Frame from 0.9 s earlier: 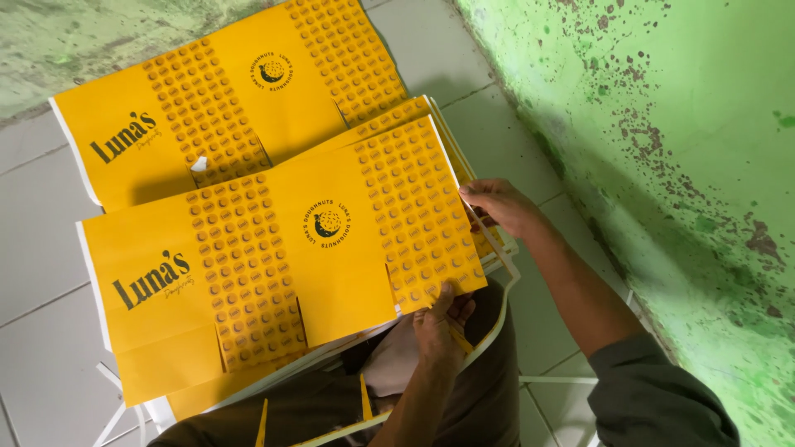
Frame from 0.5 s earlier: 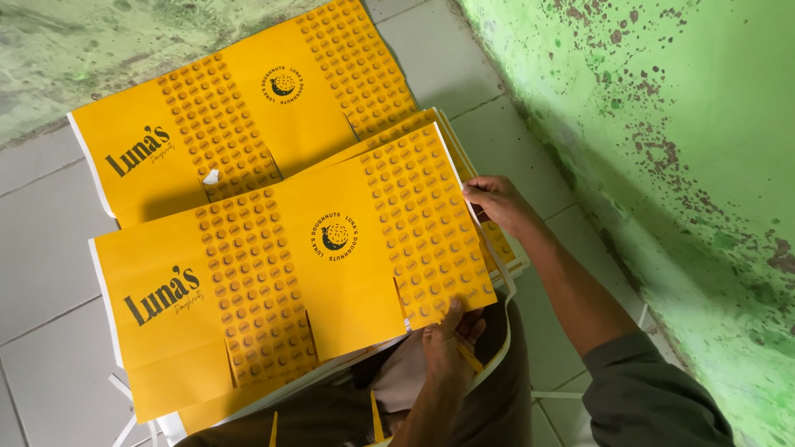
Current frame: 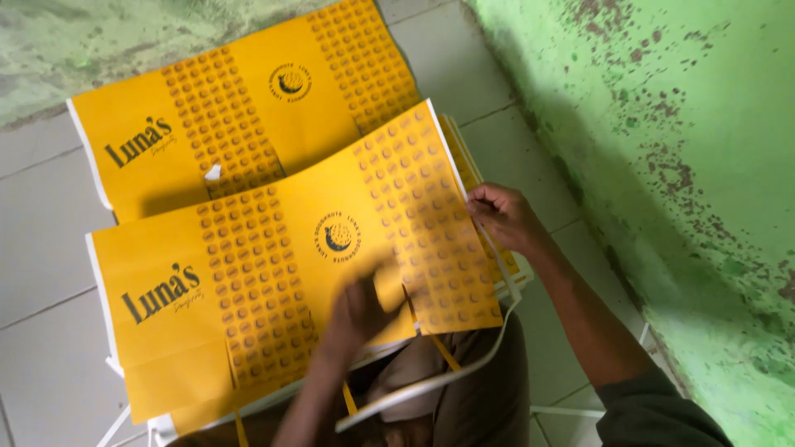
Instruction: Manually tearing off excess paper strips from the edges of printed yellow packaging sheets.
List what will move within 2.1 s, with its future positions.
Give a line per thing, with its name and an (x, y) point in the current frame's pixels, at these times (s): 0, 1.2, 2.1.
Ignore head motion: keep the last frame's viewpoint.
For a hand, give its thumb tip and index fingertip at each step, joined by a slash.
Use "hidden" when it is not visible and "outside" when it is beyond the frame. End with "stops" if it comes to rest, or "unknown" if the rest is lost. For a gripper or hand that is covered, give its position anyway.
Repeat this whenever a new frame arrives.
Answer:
left hand: (414, 302)/(390, 270) (402, 137)/(390, 135) (409, 129)/(391, 101)
right hand: (468, 210)/(467, 215) (452, 200)/(457, 207) (515, 203)/(512, 208)

